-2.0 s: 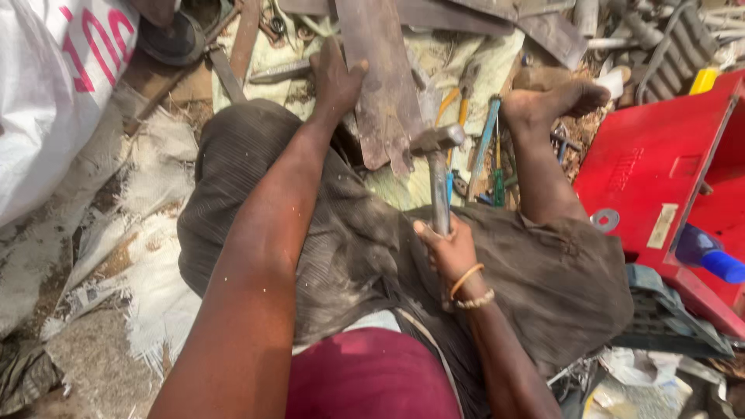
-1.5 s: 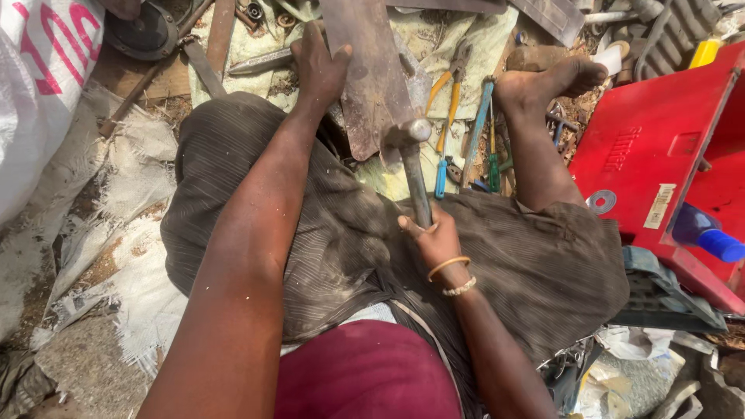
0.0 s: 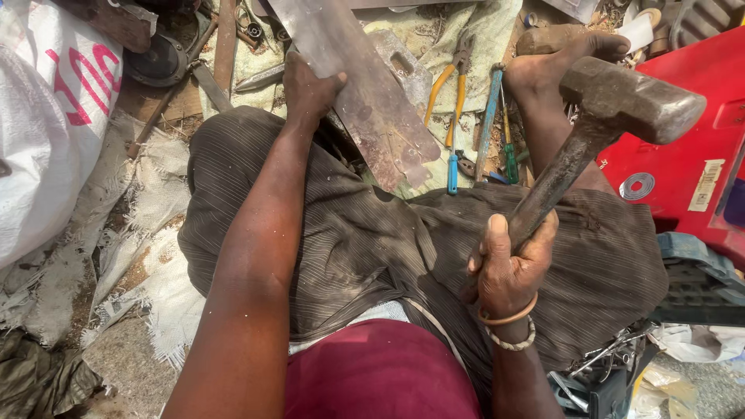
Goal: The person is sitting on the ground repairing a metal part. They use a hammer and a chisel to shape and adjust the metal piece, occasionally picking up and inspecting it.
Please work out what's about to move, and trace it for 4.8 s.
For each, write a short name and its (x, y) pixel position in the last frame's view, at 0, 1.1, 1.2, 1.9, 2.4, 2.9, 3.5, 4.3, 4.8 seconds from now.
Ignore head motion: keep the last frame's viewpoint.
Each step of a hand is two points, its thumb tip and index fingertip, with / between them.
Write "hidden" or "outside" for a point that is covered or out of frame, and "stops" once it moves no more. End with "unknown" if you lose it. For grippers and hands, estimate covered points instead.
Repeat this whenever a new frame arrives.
steel hammer: (582, 145) (634, 94) (688, 200) (665, 222) (697, 198) (646, 114) (529, 150) (422, 199) (421, 196)
brown metal fan blade: (353, 79) (357, 76) (357, 81) (352, 83) (356, 82) (357, 82) (351, 89) (322, 61) (322, 61)
left hand: (346, 80)/(289, 54) (336, 70)/(301, 55) (336, 72)/(299, 56) (342, 72)/(285, 45) (339, 76)/(300, 59) (340, 81)/(300, 62) (338, 79)/(289, 57) (265, 73)/(260, 44) (255, 50)/(207, 14)
right hand: (493, 223)/(517, 199) (524, 182)/(540, 186) (623, 155)/(647, 158) (525, 172)/(520, 195) (609, 205)/(551, 192) (541, 216)/(514, 215) (460, 208)/(448, 218) (403, 233)/(418, 224) (400, 180)/(421, 158)

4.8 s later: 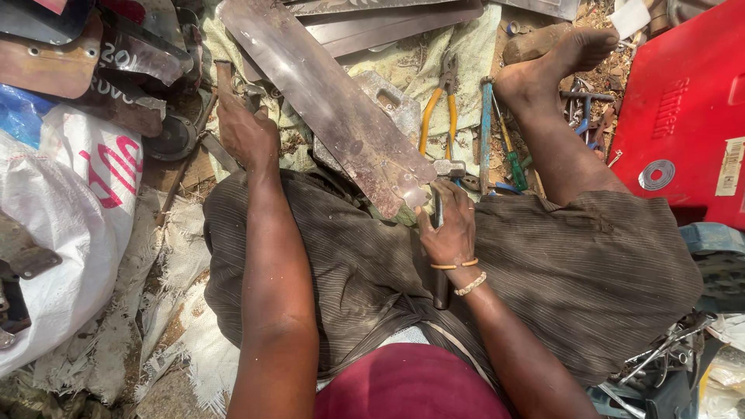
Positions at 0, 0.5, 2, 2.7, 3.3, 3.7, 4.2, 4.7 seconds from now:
steel hammer: (440, 215) (460, 219) stops
brown metal fan blade: (326, 102) (326, 102) (326, 102) (326, 102) (359, 95) (384, 105) (386, 69) (379, 76)
steel chisel: hidden (213, 47) (280, 62) (283, 70) (219, 23) (344, 9) outside outside
left hand: (263, 113)/(217, 93) (240, 58)/(200, 64) (274, 55)/(232, 62) (256, 49)/(208, 63) (210, 21)/(232, 12) (334, 37)/(327, 27) (348, 24)/(340, 13) (363, 18)/(357, 5)
right hand: (416, 208)/(432, 184) (374, 102)/(379, 105) (545, 309)/(535, 313) (688, 316)/(710, 309) (419, 181)/(420, 130) (445, 173)/(437, 121) (443, 141)/(452, 86) (397, 153)/(409, 102)

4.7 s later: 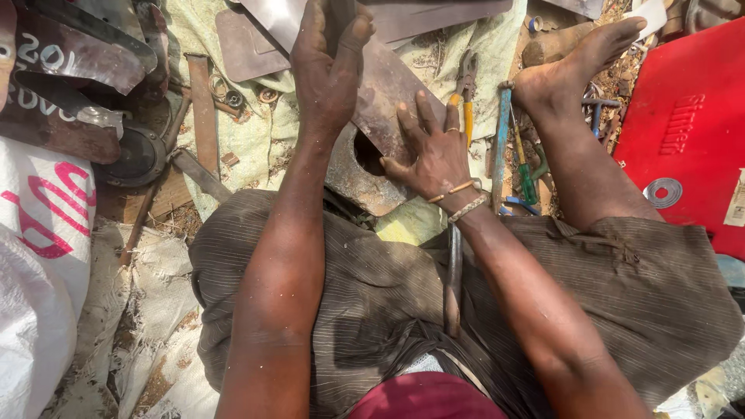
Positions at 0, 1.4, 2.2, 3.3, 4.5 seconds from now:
steel hammer: (454, 256) (454, 256) (452, 240) (620, 112) (486, 257)
brown metal fan blade: (367, 76) (338, 66) (340, 75) stops
steel chisel: (339, 23) (415, 87) (421, 86) (425, 89) (370, 79)
left hand: (358, 29)/(350, 7) (434, 102)/(430, 66) (428, 112)/(429, 92) (431, 116)/(434, 93) (381, 68)/(374, 68)
right hand: (386, 173)/(402, 115) (381, 172)/(403, 113) (444, 213)/(479, 200) (597, 196)/(595, 189) (473, 259)/(474, 268)

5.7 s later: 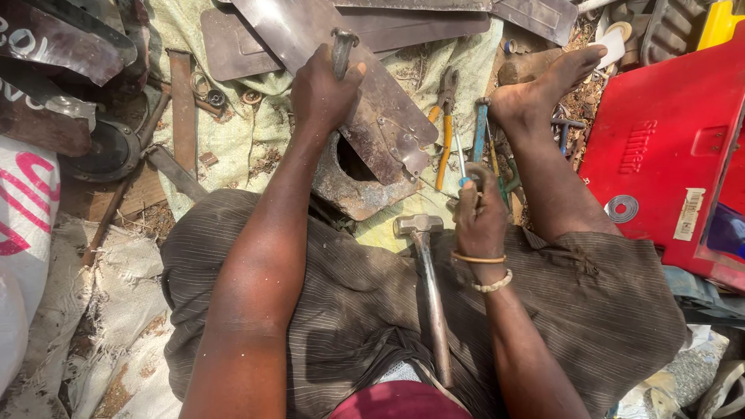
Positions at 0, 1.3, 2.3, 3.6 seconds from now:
brown metal fan blade: (338, 70) (338, 70) (336, 46) (285, 29)
steel chisel: (341, 58) (294, 40) outside (355, 26)
left hand: (362, 72)/(340, 77) (317, 36)/(307, 53) outside (375, 39)/(369, 10)
right hand: (464, 187)/(465, 176) (449, 179)/(458, 170) (421, 126)/(435, 112) (355, 166)/(375, 92)

